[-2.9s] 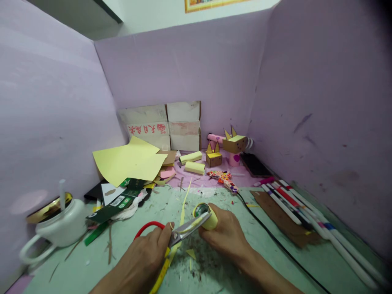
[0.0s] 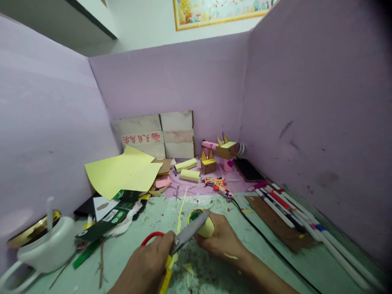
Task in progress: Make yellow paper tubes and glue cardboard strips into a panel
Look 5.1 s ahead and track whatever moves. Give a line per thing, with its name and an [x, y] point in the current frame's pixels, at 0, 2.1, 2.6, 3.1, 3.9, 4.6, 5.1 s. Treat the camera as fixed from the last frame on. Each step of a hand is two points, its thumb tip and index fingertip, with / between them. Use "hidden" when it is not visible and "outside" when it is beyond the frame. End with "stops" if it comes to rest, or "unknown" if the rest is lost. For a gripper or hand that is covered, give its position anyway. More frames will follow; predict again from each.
red and yellow scissors: [175, 245] [134, 224] stops
yellow paper tube: [203, 224] [210, 210] [201, 218] [187, 218] [174, 211] [191, 225] [196, 225]
yellow paper tube: [190, 176] [190, 176] [190, 176] [190, 176] [186, 175] [207, 226] [215, 224]
left hand: [158, 255]/[174, 234] [161, 283]/[167, 283] [198, 233]/[200, 211] [187, 212]/[188, 209] [175, 215]/[174, 208] [194, 236]/[195, 220] [198, 243]/[198, 233]
right hand: [201, 236]/[200, 231] [197, 223]/[203, 214] [189, 237]/[188, 217] [194, 222]/[194, 215] [184, 174]/[186, 171] [204, 237]/[203, 215] [207, 243]/[207, 222]

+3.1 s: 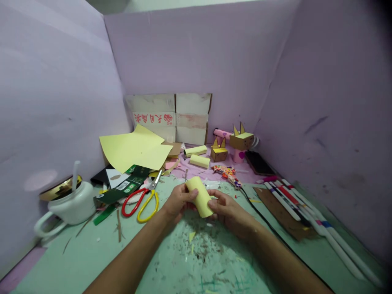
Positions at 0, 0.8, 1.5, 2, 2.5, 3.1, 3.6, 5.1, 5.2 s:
yellow paper tube: [200, 197] [185, 190] [201, 204] [205, 205] [204, 205] [206, 202] [207, 205] [206, 201] [206, 201]
yellow paper tube: [200, 162] [196, 160] [218, 206] [224, 206] [222, 207] [225, 203] [226, 206] [221, 203] [221, 203]
left hand: [202, 191]/[200, 189] [186, 193]/[184, 187] [204, 213]/[206, 200] [206, 220]/[207, 211] [207, 218]/[206, 212] [211, 217]/[207, 210] [215, 221]/[212, 212] [210, 198]/[204, 211] [211, 199]/[204, 212]
right hand: [208, 201]/[205, 195] [194, 158]/[196, 156] [216, 215]/[215, 196] [216, 221]/[217, 204] [218, 220]/[215, 204] [217, 217]/[217, 201] [216, 219]/[217, 206] [221, 196]/[208, 197] [221, 197]/[209, 198]

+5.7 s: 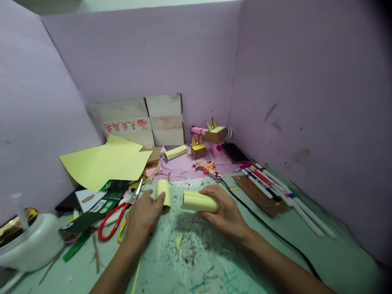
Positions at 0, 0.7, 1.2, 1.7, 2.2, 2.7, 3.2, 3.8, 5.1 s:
red and yellow scissors: [123, 212] [123, 212] [123, 212] [123, 212] [123, 212] [123, 212] [132, 204] [132, 208] [138, 200]
yellow paper tube: [200, 202] [198, 211] [197, 208] [201, 205] [205, 209] [202, 207] [208, 199] [209, 198] [205, 203]
left hand: [164, 191]/[157, 193] [195, 220]/[190, 203] [193, 210]/[192, 202] [198, 214]/[191, 198] [198, 218]/[196, 204] [194, 214]/[190, 207] [135, 197]/[133, 195] [127, 218]/[130, 205] [138, 200]/[136, 199]
right hand: [200, 213]/[200, 194] [197, 222]/[198, 205] [201, 217]/[201, 195] [200, 214]/[203, 199] [196, 219]/[200, 203] [200, 215]/[204, 198] [209, 193]/[207, 191] [208, 191]/[207, 190] [212, 202]/[204, 186]

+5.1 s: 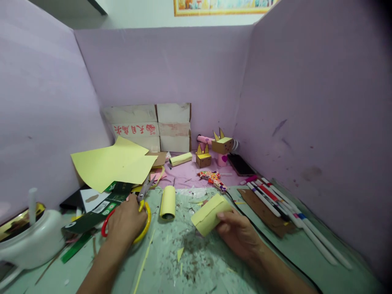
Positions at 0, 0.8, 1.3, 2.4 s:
red and yellow scissors: [141, 204] [140, 211] [133, 216] [133, 216]
yellow paper tube: [168, 203] [168, 203] [174, 198] [186, 210]
yellow paper tube: [211, 215] [212, 218] [203, 214] [203, 207]
left hand: [142, 205]/[139, 204] [149, 201]/[145, 200] [175, 208]/[169, 190] [193, 221]/[190, 209]
right hand: [218, 214]/[211, 197] [212, 210]/[209, 205] [199, 208]/[199, 198] [193, 219]/[196, 202]

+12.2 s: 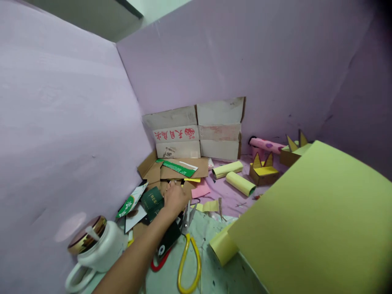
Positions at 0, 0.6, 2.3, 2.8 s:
brown cardboard strip: [187, 190] [203, 218] hidden hidden
left hand: [186, 191]/[181, 189] [183, 226]/[189, 231] unknown

